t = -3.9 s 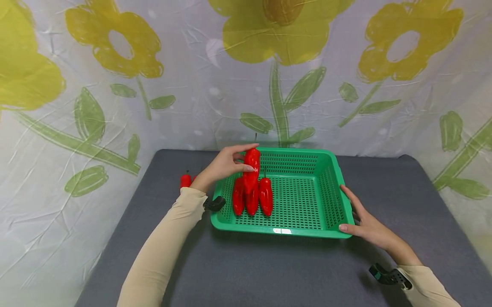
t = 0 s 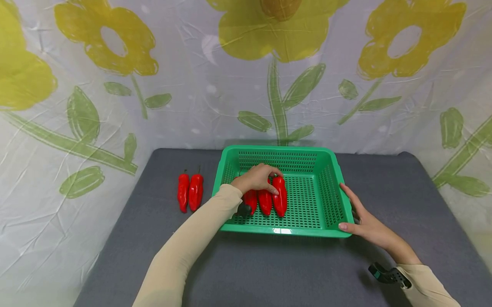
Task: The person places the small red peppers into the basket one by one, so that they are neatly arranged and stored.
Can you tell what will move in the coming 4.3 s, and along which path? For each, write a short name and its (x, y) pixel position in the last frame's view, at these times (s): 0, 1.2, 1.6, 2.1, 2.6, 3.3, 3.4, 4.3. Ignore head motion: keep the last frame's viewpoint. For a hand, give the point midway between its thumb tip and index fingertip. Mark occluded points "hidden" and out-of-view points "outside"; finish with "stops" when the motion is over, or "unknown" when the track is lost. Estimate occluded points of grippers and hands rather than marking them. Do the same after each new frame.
left hand: (277, 184) (276, 183) (277, 182) (277, 184) (277, 185) (277, 184) (277, 184) (262, 167)

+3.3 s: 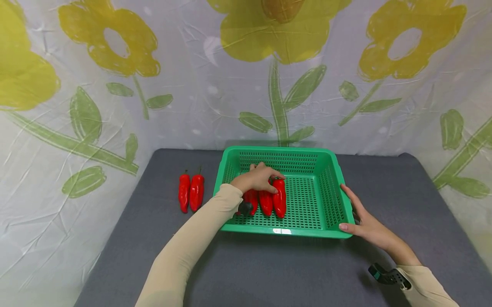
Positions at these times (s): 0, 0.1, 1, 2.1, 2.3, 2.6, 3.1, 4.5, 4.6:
left hand: (277, 185) (277, 184) (263, 168) (182, 164) (179, 168) (178, 175) (181, 181) (177, 178) (176, 177)

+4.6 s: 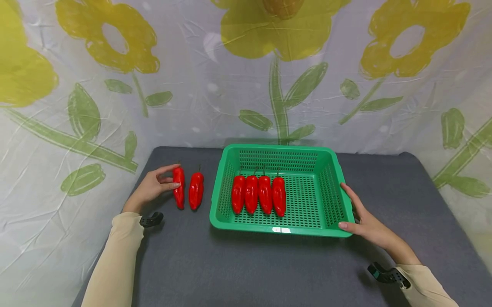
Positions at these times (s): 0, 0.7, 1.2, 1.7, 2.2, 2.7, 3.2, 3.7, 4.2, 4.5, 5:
small red pepper: (178, 187) (187, 172) (211, 163) (236, 158) (262, 163) (283, 173) (294, 182) (295, 189) (294, 192) stops
left hand: (176, 175) (186, 160) (209, 149) (235, 145) (262, 149) (283, 160) (293, 169) (296, 175) (295, 179) stops

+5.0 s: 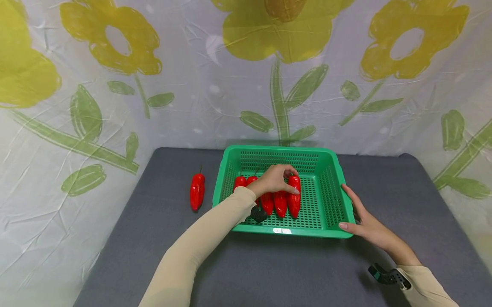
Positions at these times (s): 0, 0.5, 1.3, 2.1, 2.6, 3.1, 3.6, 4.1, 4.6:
left hand: (294, 183) (294, 184) (293, 185) (292, 184) (292, 182) (293, 170) (270, 150) (230, 151) (199, 157)

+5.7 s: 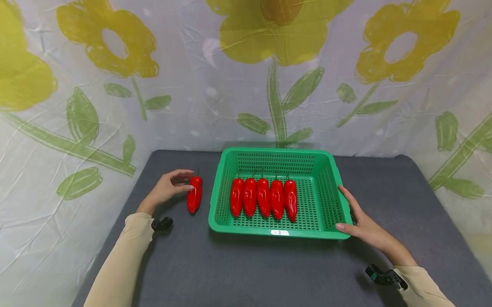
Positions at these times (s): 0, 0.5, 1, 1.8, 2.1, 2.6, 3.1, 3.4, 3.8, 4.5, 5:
small red pepper: (194, 194) (195, 195) (195, 194) (196, 194) (196, 193) (196, 194) (196, 192) (196, 190) (197, 183) (204, 172) (220, 167)
left hand: (189, 180) (191, 182) (192, 183) (193, 182) (193, 182) (193, 183) (193, 181) (193, 178) (194, 170) (202, 159) (217, 153)

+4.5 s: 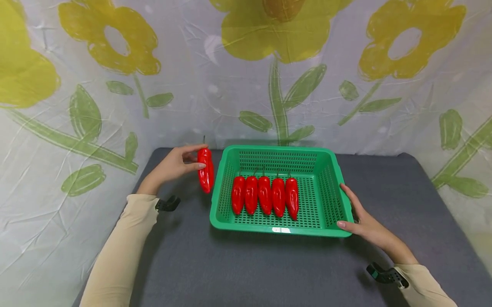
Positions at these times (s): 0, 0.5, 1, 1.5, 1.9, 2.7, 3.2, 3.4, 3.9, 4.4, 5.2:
small red pepper: (205, 170) (221, 164) (239, 162) (254, 164) (266, 164) (290, 169) (301, 176) (306, 179) (310, 187) (310, 195) (308, 199)
left hand: (203, 157) (218, 150) (236, 149) (252, 150) (265, 150) (289, 154) (301, 162) (304, 164) (310, 173) (310, 182) (308, 186)

